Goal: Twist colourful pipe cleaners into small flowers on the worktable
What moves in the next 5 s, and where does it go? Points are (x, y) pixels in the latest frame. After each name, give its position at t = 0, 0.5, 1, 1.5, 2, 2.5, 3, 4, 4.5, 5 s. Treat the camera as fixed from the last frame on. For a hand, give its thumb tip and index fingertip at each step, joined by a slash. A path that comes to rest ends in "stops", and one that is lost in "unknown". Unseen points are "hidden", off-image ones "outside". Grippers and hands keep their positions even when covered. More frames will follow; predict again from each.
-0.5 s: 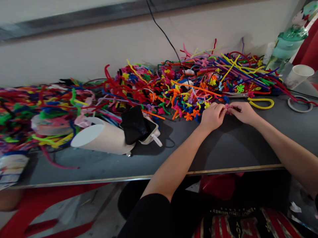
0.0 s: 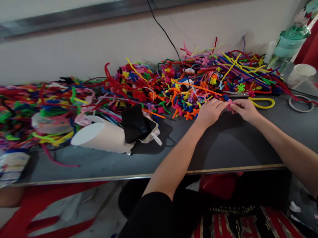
left hand: (225, 107)/(227, 105) (226, 106)/(221, 115) (227, 105)/(225, 108) (226, 102)/(226, 105) (229, 103)/(226, 109) (231, 106)/(230, 112) (227, 105)/(227, 104) (227, 106)/(227, 104) (228, 106)/(228, 107) (229, 108)/(227, 109)
right hand: (228, 105)/(228, 111) (227, 108)/(228, 113) (228, 106)/(228, 111) (226, 111)/(225, 112) (231, 106)/(228, 105) (231, 109)/(228, 111) (229, 103)/(227, 102) (227, 104)/(229, 106) (226, 106)/(228, 109) (225, 107)/(228, 111)

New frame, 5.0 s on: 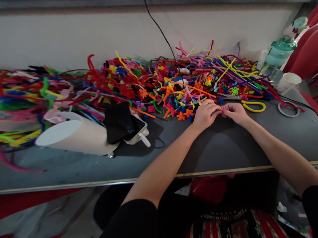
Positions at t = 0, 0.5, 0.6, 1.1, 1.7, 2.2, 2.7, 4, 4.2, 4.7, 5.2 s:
pink pipe cleaner flower: (224, 111) (224, 110) (225, 110) (222, 107) (223, 107) (223, 106) (222, 105) (225, 111) stops
left hand: (222, 111)/(221, 111) (222, 110)/(222, 111) (223, 109)/(222, 110) (218, 106)/(221, 103) (220, 108)/(221, 110) (221, 106)/(219, 109) (222, 107)/(220, 110) stops
right hand: (219, 110)/(222, 113) (219, 109)/(222, 112) (219, 109)/(222, 113) (223, 106)/(222, 109) (223, 105)/(223, 106) (221, 106)/(222, 106) (222, 105)/(223, 106) (221, 108)/(224, 113) (221, 109)/(224, 114) (222, 109)/(225, 115) (221, 109)/(223, 113)

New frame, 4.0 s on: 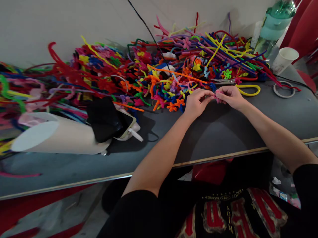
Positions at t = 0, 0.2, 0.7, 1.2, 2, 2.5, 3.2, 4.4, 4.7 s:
pink pipe cleaner flower: (218, 97) (219, 97) (218, 97) (218, 97) (210, 91) (211, 92) (213, 97) (213, 95) (212, 91)
left hand: (216, 96)/(214, 96) (216, 97)/(215, 97) (215, 96)/(214, 98) (213, 94)/(214, 96) (212, 89)/(210, 89) (213, 89)/(211, 95) (215, 92)/(213, 100) (216, 92)/(214, 100) (213, 89)/(214, 95)
right hand: (213, 93)/(217, 99) (213, 94)/(218, 101) (213, 94)/(218, 101) (212, 94)/(216, 100) (213, 90)/(211, 89) (218, 89)/(215, 88) (214, 96)/(212, 95) (215, 94)/(214, 97) (213, 95)/(214, 86)

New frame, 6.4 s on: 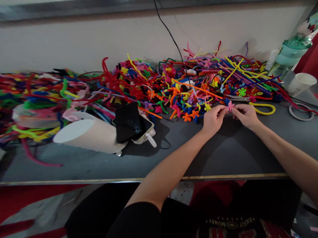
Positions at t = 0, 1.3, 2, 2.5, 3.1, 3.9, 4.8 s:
left hand: (229, 106)/(228, 109) (232, 109)/(228, 113) (228, 109)/(227, 116) (228, 110)/(227, 117) (229, 111)/(227, 119) (233, 117)/(230, 116) (230, 117)/(228, 119)
right hand: (230, 107)/(230, 113) (231, 111)/(230, 116) (230, 110)/(229, 113) (230, 111)/(230, 114) (232, 112)/(234, 117) (233, 110)/(238, 118) (231, 110)/(234, 118)

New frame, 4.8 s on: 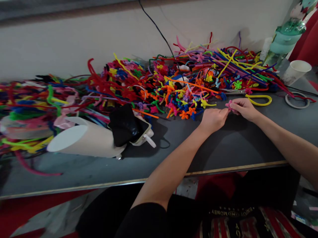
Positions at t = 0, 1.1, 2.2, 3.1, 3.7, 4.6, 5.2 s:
pink pipe cleaner flower: (230, 106) (227, 106) (214, 96) (207, 95) (208, 94) (211, 94) (212, 95)
yellow and red handled scissors: (249, 97) (248, 98) (245, 93) (234, 100) (233, 101) (235, 101) (236, 101)
left hand: (228, 112)/(226, 114) (227, 105)/(224, 105) (216, 96)/(216, 97) (212, 95)/(213, 101) (213, 96)/(215, 101) (215, 96)/(215, 94) (217, 96)/(217, 95)
right hand: (228, 104)/(232, 112) (250, 100)/(251, 90) (236, 100)/(243, 91) (229, 107)/(238, 95) (230, 108)/(237, 98) (237, 108)/(238, 98) (241, 106)/(239, 100)

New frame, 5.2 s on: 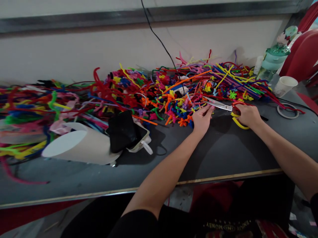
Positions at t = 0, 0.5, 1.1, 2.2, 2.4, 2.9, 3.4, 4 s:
pink pipe cleaner flower: (210, 104) (215, 105) (221, 114) (223, 112) (224, 114) (226, 116) (219, 111) (223, 114)
yellow and red handled scissors: (233, 110) (240, 101) (247, 106) stops
left hand: (214, 106)/(214, 105) (216, 107)/(215, 106) (220, 116)/(223, 114) (224, 113)/(224, 112) (226, 114)/(225, 113) (227, 118)/(226, 118) (221, 109)/(222, 111) (224, 113)/(224, 114)
right hand: (237, 115)/(235, 109) (237, 105)/(245, 104) (225, 113)/(222, 113) (225, 109)/(227, 116) (227, 114)/(230, 118) (223, 121)/(225, 119) (224, 115)/(224, 114) (224, 117)/(224, 120)

